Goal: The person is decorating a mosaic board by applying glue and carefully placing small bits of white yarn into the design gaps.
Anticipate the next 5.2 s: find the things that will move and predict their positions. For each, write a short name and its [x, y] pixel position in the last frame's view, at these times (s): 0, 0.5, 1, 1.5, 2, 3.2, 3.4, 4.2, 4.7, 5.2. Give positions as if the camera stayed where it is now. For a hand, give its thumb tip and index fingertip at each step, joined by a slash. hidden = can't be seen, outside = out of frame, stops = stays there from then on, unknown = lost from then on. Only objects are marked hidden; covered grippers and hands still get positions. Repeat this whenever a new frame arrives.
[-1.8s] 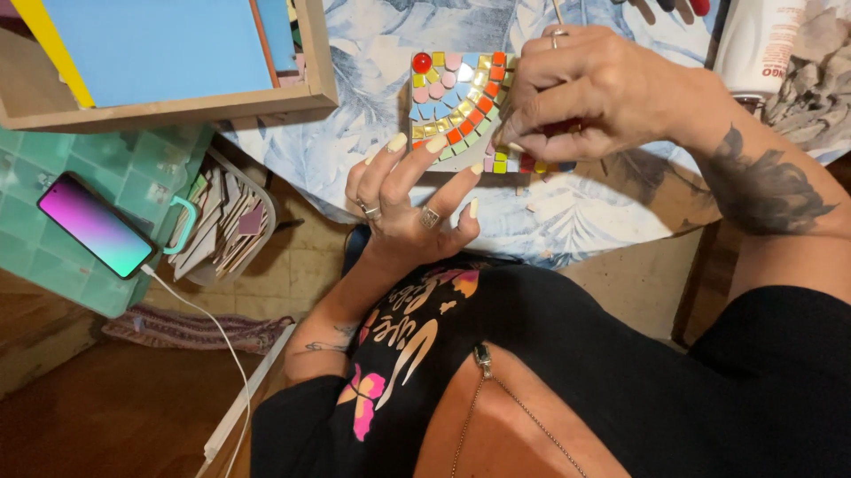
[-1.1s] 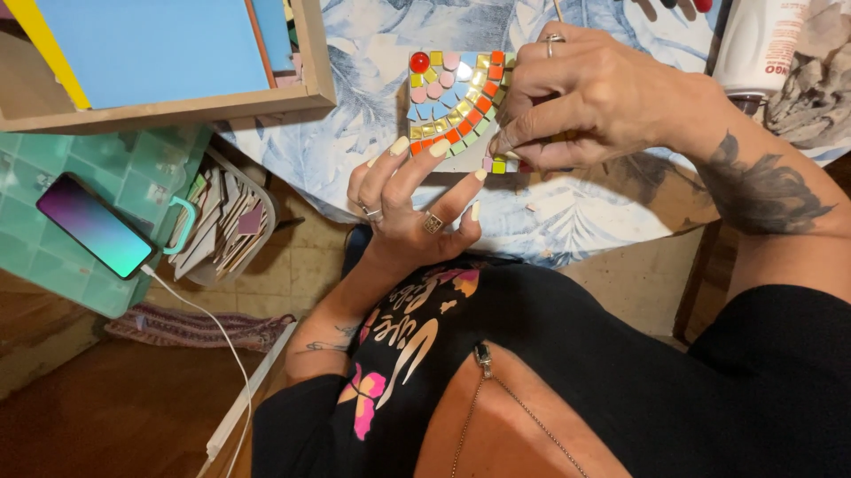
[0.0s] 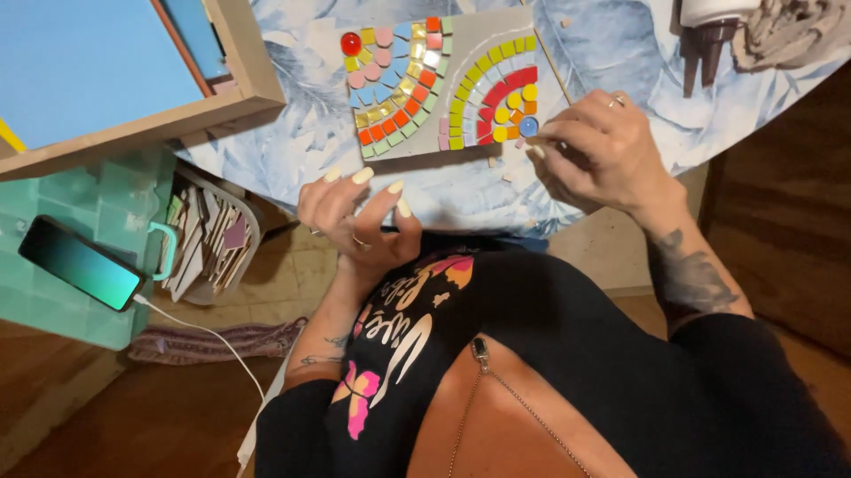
small pink mosaic tile: [493, 163] [494, 161] [495, 170] [564, 112] [465, 117] [446, 112] stops
left hand: [395, 208]/[394, 194] [400, 207]/[403, 195] [411, 222]/[416, 211] [403, 232]/[407, 216] [395, 212]/[401, 192] [396, 212]/[399, 194] [402, 210]/[403, 193] [406, 212]/[407, 196] [406, 213]/[407, 193] [407, 212]/[403, 190]
right hand: [542, 147]/[544, 140] [509, 165]/[515, 163] [496, 174]/[506, 170] [583, 116]/[576, 108] [481, 116]/[473, 106] [482, 104]/[463, 94] [470, 107]/[446, 108] [479, 112]/[454, 103] [475, 112]/[454, 103] [477, 122]/[449, 113]

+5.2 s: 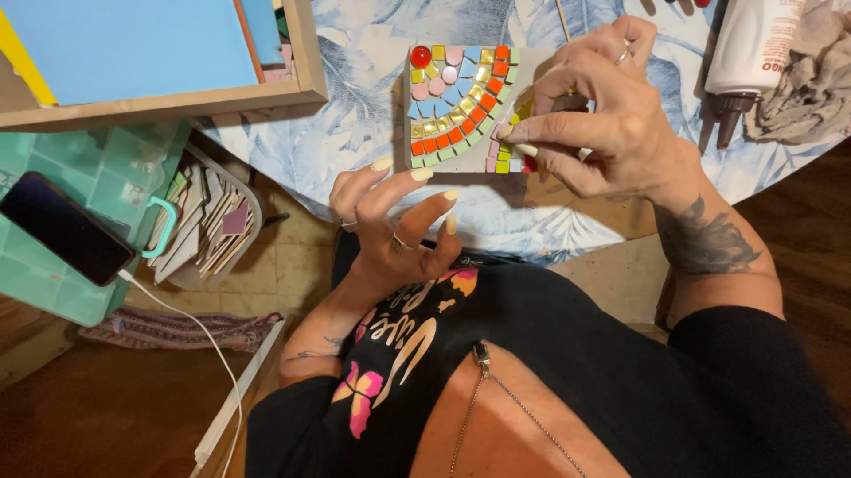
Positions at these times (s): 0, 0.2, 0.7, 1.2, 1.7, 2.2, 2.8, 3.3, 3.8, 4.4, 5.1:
small pink mosaic tile: [532, 203] [532, 203] [532, 203] [532, 203] [536, 207] [584, 189] [509, 116] stops
left hand: [450, 221]/[449, 199] [449, 221]/[449, 201] [441, 225]/[445, 210] [441, 231]/[447, 223] [442, 231]/[445, 224] [439, 227]/[443, 214] [425, 215]/[432, 198] [423, 214]/[430, 200] [426, 216]/[433, 200] [450, 230]/[450, 213] [455, 235]/[455, 222]
right hand: [529, 144]/[502, 132] [531, 140]/[504, 130] [615, 118]/[602, 109] [569, 176]/[569, 173] [538, 205]/[544, 192] [595, 190]/[595, 175] [528, 123]/[511, 99] [534, 114]/[524, 97] [532, 134]/[517, 110] [577, 159]/[579, 149] [568, 165]/[577, 161]

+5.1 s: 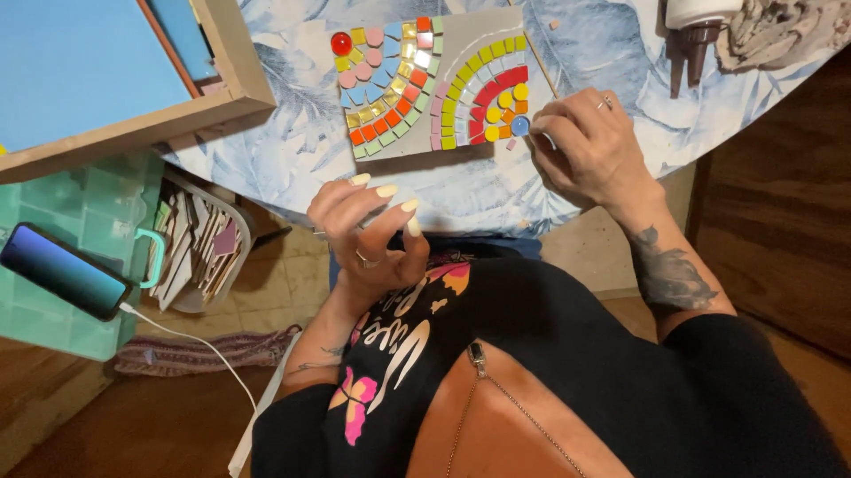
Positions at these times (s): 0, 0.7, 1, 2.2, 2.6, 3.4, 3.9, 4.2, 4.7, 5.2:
small pink mosaic tile: [531, 138] [526, 150] [542, 91] [449, 79] [448, 79] [448, 79] [451, 76] [448, 77] stops
left hand: [409, 225]/[408, 212] [405, 235]/[403, 219] [390, 224]/[391, 210] [363, 223]/[368, 211] stops
right hand: [533, 136]/[540, 130] [534, 152]/[529, 145] [553, 97]/[559, 82] [472, 80]/[458, 56] [497, 63]/[489, 45] [499, 57]/[500, 36] [479, 75]/[465, 43] [471, 79]/[459, 50] [470, 75]/[463, 60] [469, 92]/[453, 75]

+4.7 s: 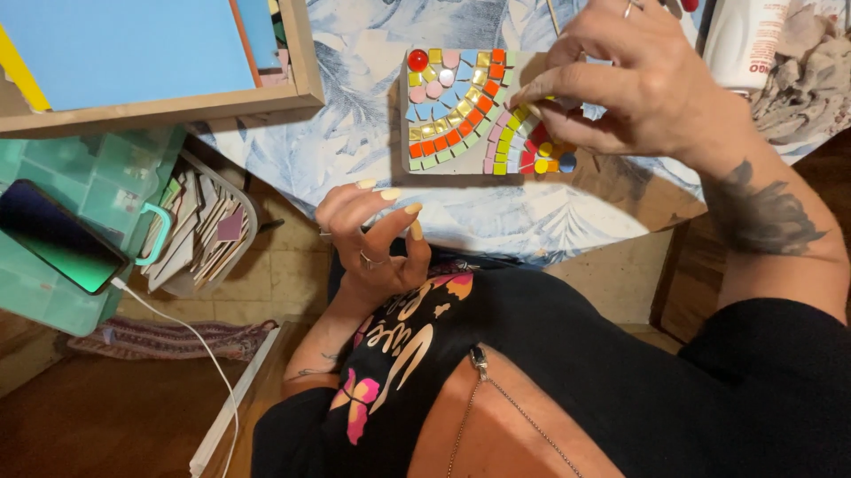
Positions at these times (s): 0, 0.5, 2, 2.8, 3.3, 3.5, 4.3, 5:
small pink mosaic tile: hidden hidden hidden hidden hidden [551, 172] [605, 129] [540, 100]
left hand: [409, 227]/[416, 211] [412, 226]/[416, 213] [413, 223]/[417, 208] [416, 221]/[424, 210] [432, 224]/[440, 217] [434, 224]/[440, 214] [431, 222]/[433, 210] [428, 226]/[428, 207]
right hand: [533, 103]/[530, 89] [530, 119]/[519, 102] [547, 102]/[536, 93] [627, 122]/[621, 113] [546, 178]/[568, 169] [554, 166]/[565, 166] [614, 123]/[619, 121] [553, 105]/[558, 84]

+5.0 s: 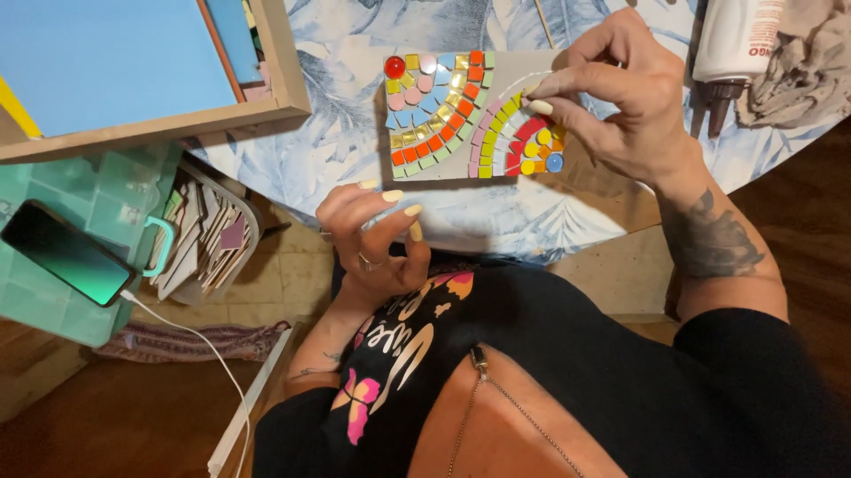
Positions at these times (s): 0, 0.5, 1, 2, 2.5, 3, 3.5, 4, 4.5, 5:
small pink mosaic tile: [525, 98] [532, 98] [509, 90] [506, 95] stops
small pink mosaic tile: hidden hidden hidden hidden hidden hidden hidden [536, 169] [537, 167] [603, 84]
left hand: [413, 234]/[413, 214] [405, 225]/[409, 215] [397, 224]/[401, 213] [395, 226]/[398, 216] [393, 228]/[399, 214] [392, 228]/[395, 213] [394, 228]/[399, 216] [422, 236]/[426, 227] [423, 240]/[425, 231] [411, 234]/[409, 223]
right hand: [538, 103]/[542, 81] [535, 108]/[546, 83] [521, 85]/[524, 74] [525, 105]/[526, 88] [524, 96]/[512, 81] [525, 97]/[510, 81] [605, 54]/[603, 45] [535, 163]/[558, 154] [545, 158]/[559, 164] [610, 81]/[610, 75]

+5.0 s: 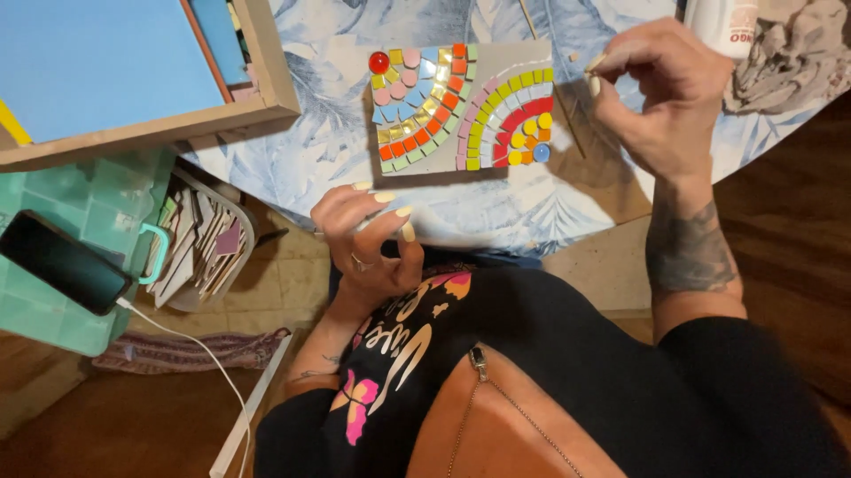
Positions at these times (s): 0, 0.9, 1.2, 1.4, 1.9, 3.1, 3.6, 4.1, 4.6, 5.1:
small pink mosaic tile: [589, 74] [512, 62] [501, 63] [504, 69] [502, 64] [505, 78] stops
left hand: [404, 228]/[403, 217] [400, 227]/[400, 212] [395, 225]/[397, 214] [394, 227]/[394, 215] [390, 224]/[391, 216] [388, 225]/[393, 212] [389, 225]/[392, 213] [388, 224]/[390, 212] [389, 227]/[390, 212] [391, 232]/[393, 220]
right hand: [595, 72]/[595, 66] [528, 60]/[521, 44] [522, 71]/[506, 49] [537, 82]/[513, 57] [523, 78]/[511, 45] [527, 88]/[520, 59] [528, 84]/[518, 63] [528, 88]/[520, 61] [530, 88]/[521, 64] [561, 73]/[557, 47]

